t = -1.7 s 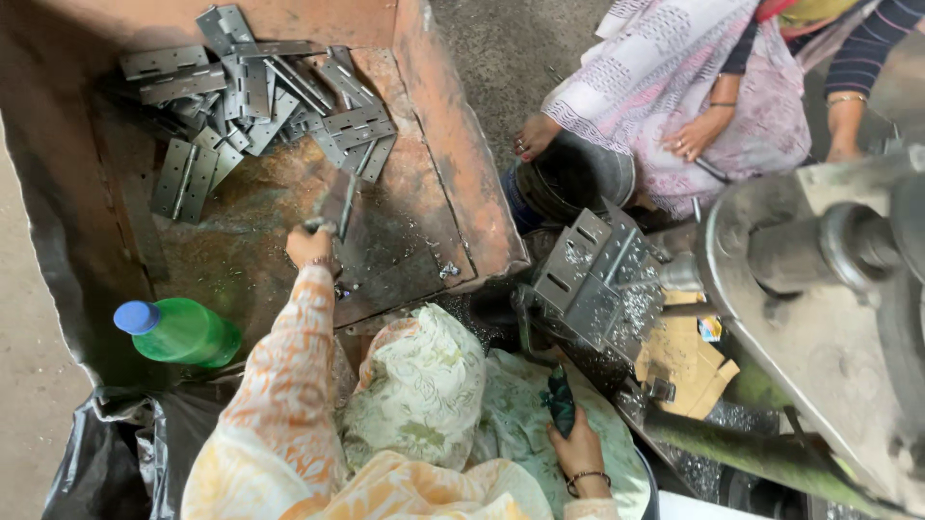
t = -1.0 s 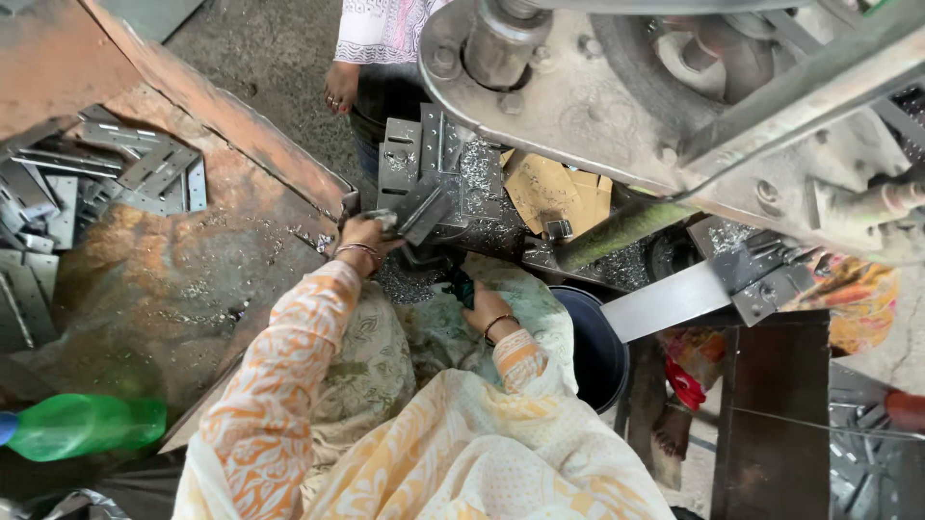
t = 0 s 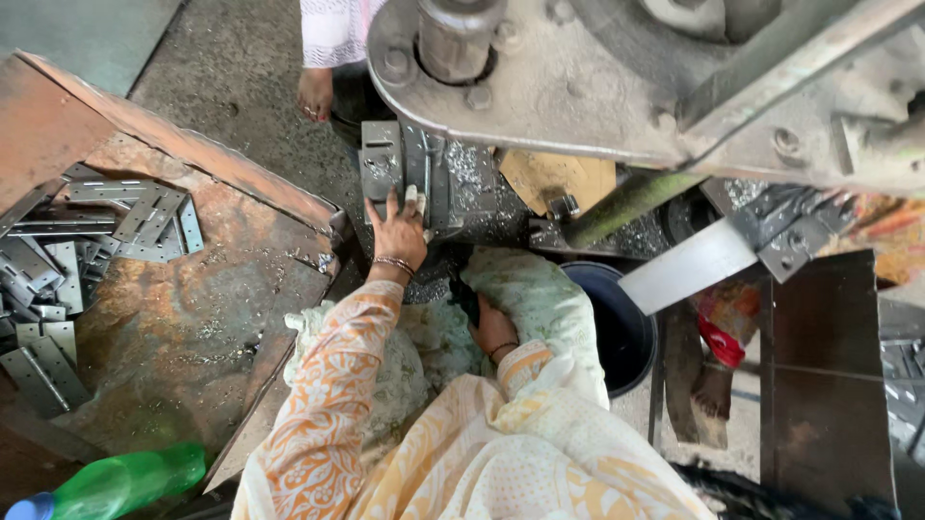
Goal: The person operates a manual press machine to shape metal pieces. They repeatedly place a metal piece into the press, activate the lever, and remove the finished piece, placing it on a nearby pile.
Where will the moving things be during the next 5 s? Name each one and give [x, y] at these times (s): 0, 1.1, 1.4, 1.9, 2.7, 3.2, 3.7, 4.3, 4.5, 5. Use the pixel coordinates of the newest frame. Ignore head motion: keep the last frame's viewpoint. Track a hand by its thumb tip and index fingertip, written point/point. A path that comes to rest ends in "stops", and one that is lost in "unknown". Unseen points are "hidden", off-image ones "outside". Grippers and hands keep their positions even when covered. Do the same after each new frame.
steel butt hinge: [426, 176] [423, 167] [426, 161] [426, 160] [427, 163] [429, 156] [424, 165] [439, 221] [438, 226] [442, 198]
left hand: [419, 222]/[417, 210] [417, 208]/[413, 194] [422, 195]/[419, 185] [419, 200]/[417, 186] [427, 203]/[419, 183] [420, 187]/[414, 175] [428, 211]/[415, 192] [431, 229]/[429, 215] [415, 230]/[417, 216] [406, 209]/[391, 179]
right hand: [471, 322]/[478, 289] [471, 315]/[479, 287] [475, 314]/[484, 291] [474, 309]/[483, 287] [476, 317]/[482, 291] [472, 321]/[480, 289] [477, 311]/[484, 290] [472, 308]/[485, 288] [470, 273]/[486, 244] [471, 233]/[475, 218]

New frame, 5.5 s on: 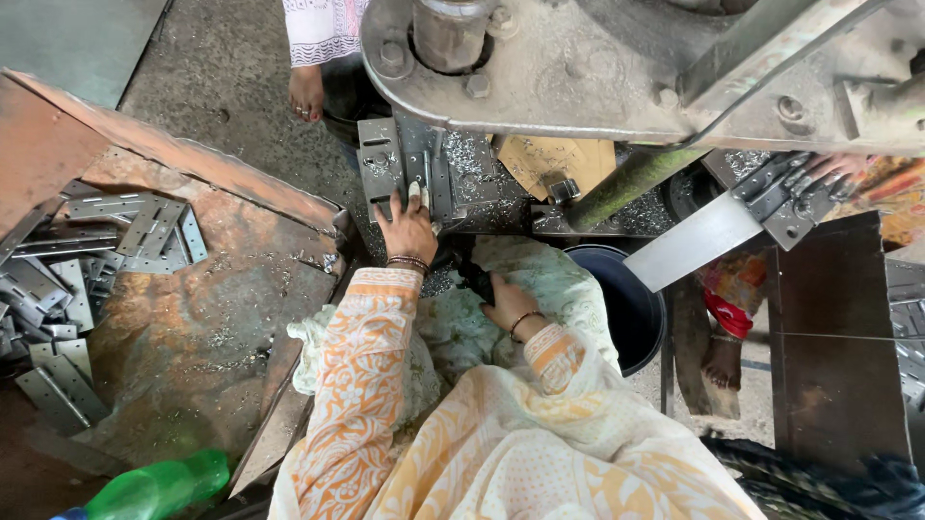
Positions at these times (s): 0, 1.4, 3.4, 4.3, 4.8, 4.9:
steel butt hinge: [429, 182] [420, 161] [429, 149] stops
steel butt hinge: hidden hidden hidden hidden [88, 359] [154, 341]
press lever with dark wrapped handle: [477, 282] [477, 283] [478, 300] [495, 295] stops
left hand: [424, 226]/[420, 206] [422, 206]/[414, 187] unknown
right hand: [484, 308]/[493, 276] [486, 307]/[495, 289] [486, 321]/[495, 296] [504, 321]/[512, 292] stops

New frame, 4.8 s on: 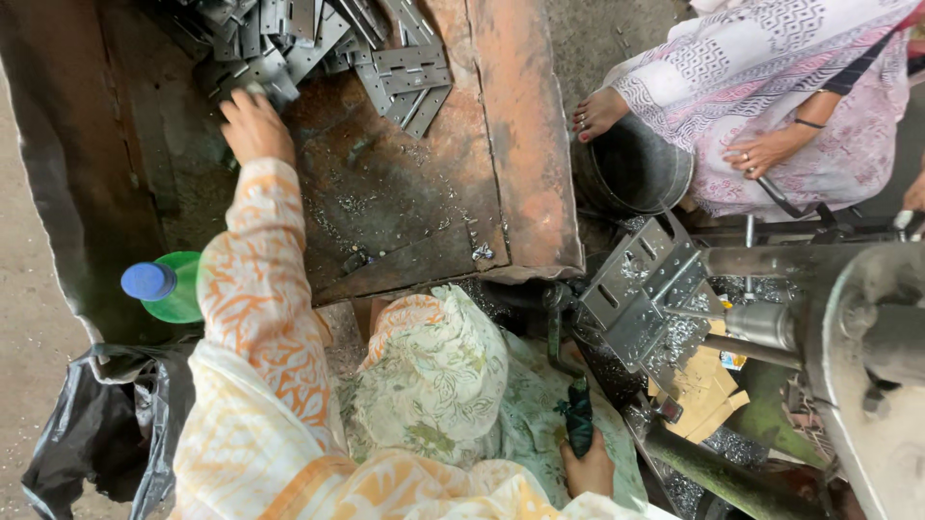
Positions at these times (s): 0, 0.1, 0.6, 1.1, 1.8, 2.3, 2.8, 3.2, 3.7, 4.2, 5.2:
steel butt hinge: [266, 79] [325, 131] [465, 210] [655, 325] [659, 310] [672, 317] [665, 300] [659, 303] [666, 308] [673, 299] [673, 291]
press lever with dark wrapped handle: [578, 417] [577, 417] [566, 413] [588, 408] [585, 412] [560, 404] [570, 411] [578, 410] [555, 404] [563, 406] [554, 400]
left hand: [263, 109]/[257, 99] [311, 138]/[305, 127] [467, 221]/[461, 205] [642, 357]/[654, 304] [614, 338]/[645, 334] [629, 359]/[641, 328] [630, 324]/[620, 312] [626, 327]/[618, 312] [627, 345]/[626, 318] [633, 343]/[633, 312] [645, 315]/[647, 288]
right hand: [563, 442]/[586, 428] [562, 441]/[584, 426] [548, 435]/[571, 421] [566, 429]/[587, 421] [566, 435]/[586, 424] [542, 422]/[570, 407] [553, 430]/[577, 416] [560, 433]/[580, 423] [537, 422]/[564, 408] [544, 424]/[570, 412] [534, 415]/[564, 402]

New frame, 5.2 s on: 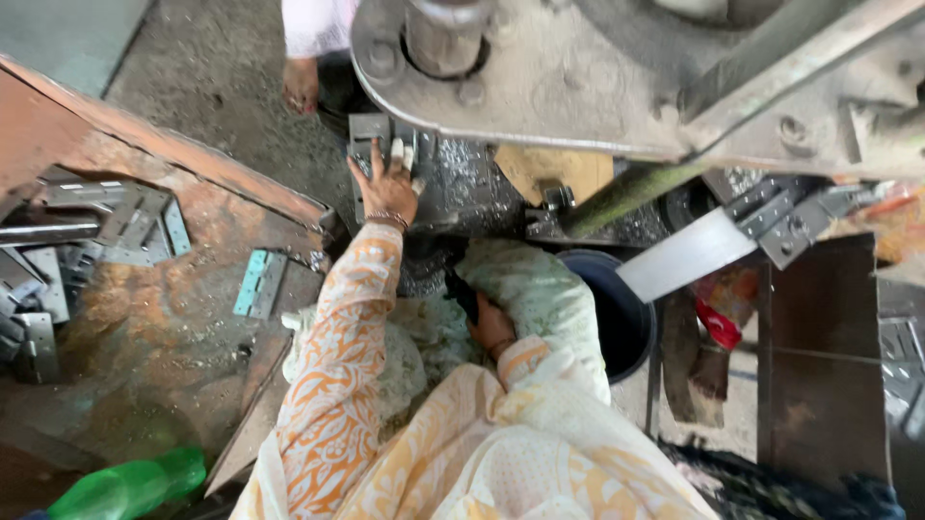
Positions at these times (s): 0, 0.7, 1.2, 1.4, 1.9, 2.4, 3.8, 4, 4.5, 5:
steel butt hinge: [416, 149] [418, 181] [440, 214] [431, 206] [435, 202] [425, 183] [421, 177] [411, 161] [417, 159] [415, 154]
left hand: [419, 185]/[405, 166] [423, 230]/[412, 216] [418, 222]/[417, 205] [403, 211]/[398, 202] [399, 203]/[385, 179] [433, 227]/[414, 204] [425, 214]/[413, 202] [411, 199]/[404, 205] [432, 214]/[412, 194] [427, 208]/[411, 193]
right hand: [466, 319]/[476, 287] [475, 309]/[483, 288] [468, 300]/[482, 276] [467, 262]/[480, 241] [461, 236]/[460, 217] [469, 301]/[474, 265] [476, 313]/[480, 284] stops

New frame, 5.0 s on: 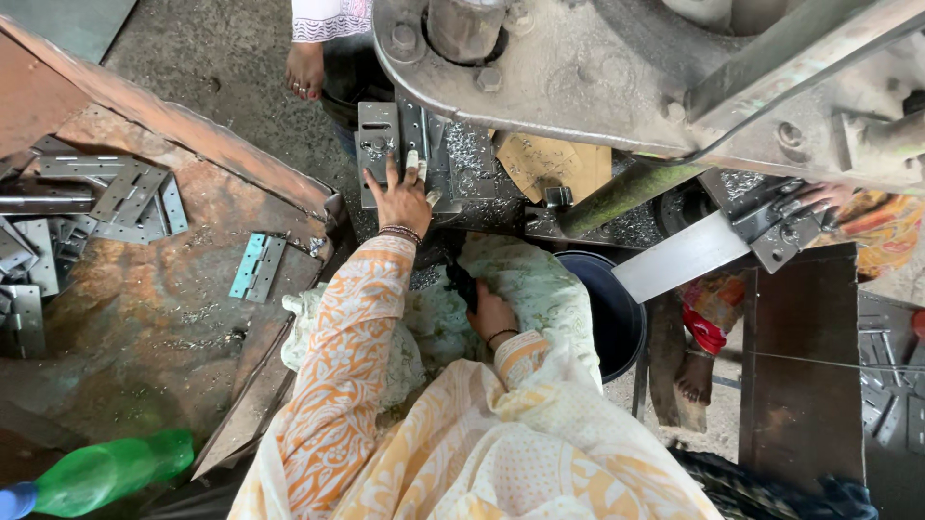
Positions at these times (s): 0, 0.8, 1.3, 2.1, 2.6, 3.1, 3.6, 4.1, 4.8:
steel butt hinge: [423, 142] [428, 140] [423, 132] [414, 122] [414, 122] [414, 122] [414, 122] [414, 122] hidden
steel butt hinge: [257, 267] [257, 267] [257, 267] [257, 267] [249, 266] [257, 269] [281, 213] [429, 182] [425, 174]
left hand: [433, 196]/[418, 180] [431, 196]/[415, 182] [429, 186]/[409, 177] [380, 177]/[361, 155] [239, 279]/[216, 265] [262, 278]/[219, 263] [284, 228]/[265, 200] [432, 232]/[451, 207] [424, 217]/[428, 205]

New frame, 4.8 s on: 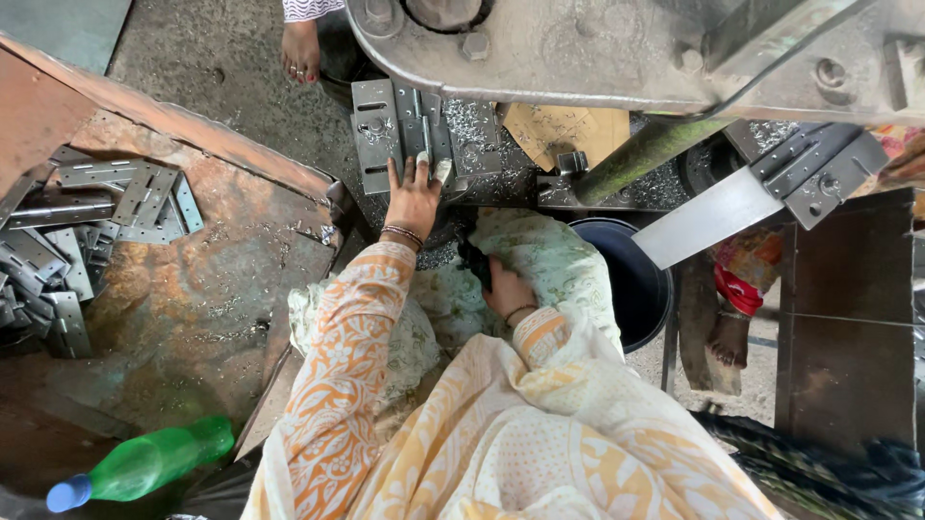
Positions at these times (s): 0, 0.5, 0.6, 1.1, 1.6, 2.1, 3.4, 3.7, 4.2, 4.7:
steel butt hinge: [426, 146] [423, 146] [422, 144] [420, 132] [415, 116] [418, 117] [424, 150] [424, 161] [436, 163] [434, 171]
left hand: [429, 191]/[433, 179] [438, 192]/[422, 166] [433, 188]/[416, 169] [428, 175]/[411, 166] [414, 161]/[409, 151] [418, 174]/[411, 151] [426, 196]/[420, 183] [423, 204]/[418, 191] [389, 175]/[388, 161] [417, 180]/[403, 150]
right hand: [484, 289]/[491, 258] [483, 285]/[488, 255] [482, 284]/[488, 257] [479, 290]/[484, 256] [482, 284]/[488, 257] [477, 287]/[482, 256] [483, 281]/[489, 256] [482, 284]/[489, 259] [467, 225]/[478, 206] [468, 203]/[464, 180]

